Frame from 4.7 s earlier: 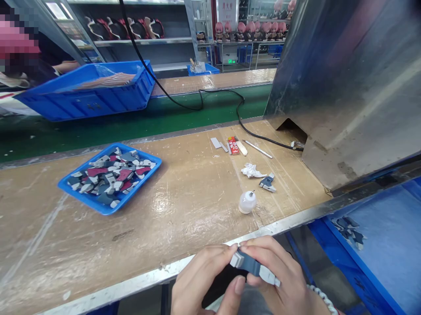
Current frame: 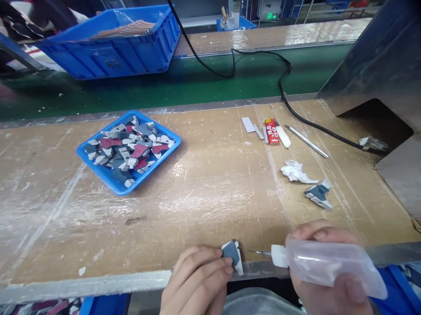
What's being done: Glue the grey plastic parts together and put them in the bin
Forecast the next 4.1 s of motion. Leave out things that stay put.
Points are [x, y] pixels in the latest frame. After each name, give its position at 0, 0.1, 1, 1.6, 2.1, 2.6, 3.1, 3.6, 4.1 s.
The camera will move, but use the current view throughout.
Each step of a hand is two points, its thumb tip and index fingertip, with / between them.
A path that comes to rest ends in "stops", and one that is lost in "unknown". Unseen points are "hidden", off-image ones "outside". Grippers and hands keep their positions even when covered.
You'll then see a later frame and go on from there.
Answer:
translucent glue bottle: [329, 265] [328, 270] [320, 278] [319, 292] hidden [329, 251] [279, 226] [287, 238] [287, 238]
grey and white plastic part: hidden [235, 257] [238, 250] [235, 247] [235, 247] [240, 259] [240, 279] outside outside
right hand: [348, 273]/[319, 246] [334, 278]/[316, 248] [273, 266]/[291, 240] [286, 291]/[296, 263] outside [306, 252]/[325, 238] [278, 235]/[291, 210] unknown

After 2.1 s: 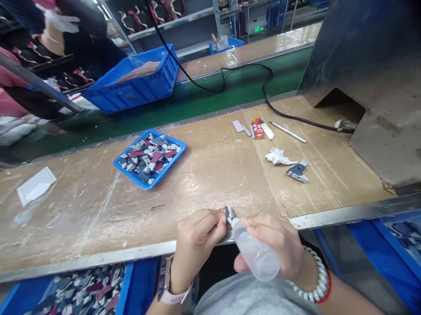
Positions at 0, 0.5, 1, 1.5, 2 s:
translucent glue bottle: [255, 251] [281, 196] [256, 193] stops
grey and white plastic part: [229, 215] [232, 221] [229, 228] [260, 282] [254, 303]
left hand: [223, 217]/[227, 225] [226, 228]/[232, 222] [221, 237]/[226, 223] [248, 290]/[250, 260] outside/[267, 284]
right hand: [232, 261]/[245, 234] [271, 203]/[288, 195] [259, 201]/[269, 183] outside/[241, 288] outside/[241, 307]

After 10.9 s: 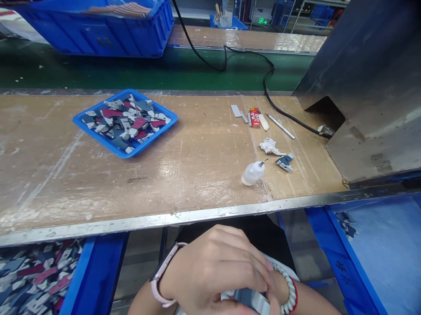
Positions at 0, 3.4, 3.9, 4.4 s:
grey and white plastic part: [249, 300] [353, 212] hidden hidden
grey and white plastic part: [285, 162] [285, 162] [287, 161] [286, 241]

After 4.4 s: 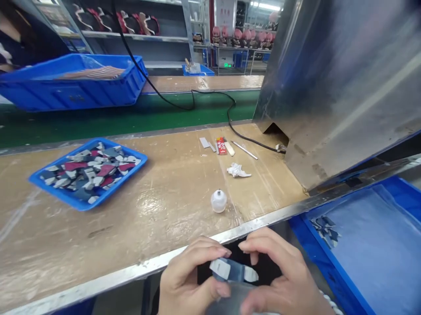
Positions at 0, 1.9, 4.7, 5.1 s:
translucent glue bottle: [218, 201] [218, 201] hidden [228, 216]
grey and white plastic part: [233, 271] [218, 272] [204, 244] [206, 241]
right hand: outside/[241, 260] [217, 274]/[212, 262] unknown

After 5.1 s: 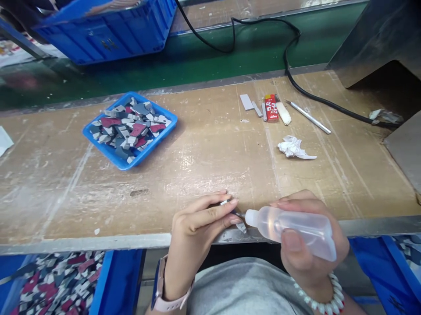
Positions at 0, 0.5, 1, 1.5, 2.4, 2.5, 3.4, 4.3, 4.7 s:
translucent glue bottle: [293, 230] [276, 230] [283, 237] [316, 250] [312, 240] [311, 239] [307, 233] [271, 215] [255, 206]
grey and white plastic part: [235, 217] [235, 217] [236, 217] [235, 219] [221, 208] [221, 208] [223, 201] [220, 205] [220, 205]
left hand: [236, 218]/[238, 203] [237, 219]/[239, 203] [237, 220]/[238, 204] [234, 219]/[238, 204] [219, 210]/[217, 195] [221, 210]/[218, 204] [215, 208]/[222, 210] [205, 216]/[222, 219] [207, 216]/[222, 219]
right hand: [278, 226]/[281, 212] [262, 222]/[269, 209] [269, 228]/[273, 210] [303, 232]/[296, 214] [292, 227]/[297, 215] [293, 228]/[297, 214] [294, 230]/[295, 213] [270, 231]/[273, 212] [258, 218]/[264, 204]

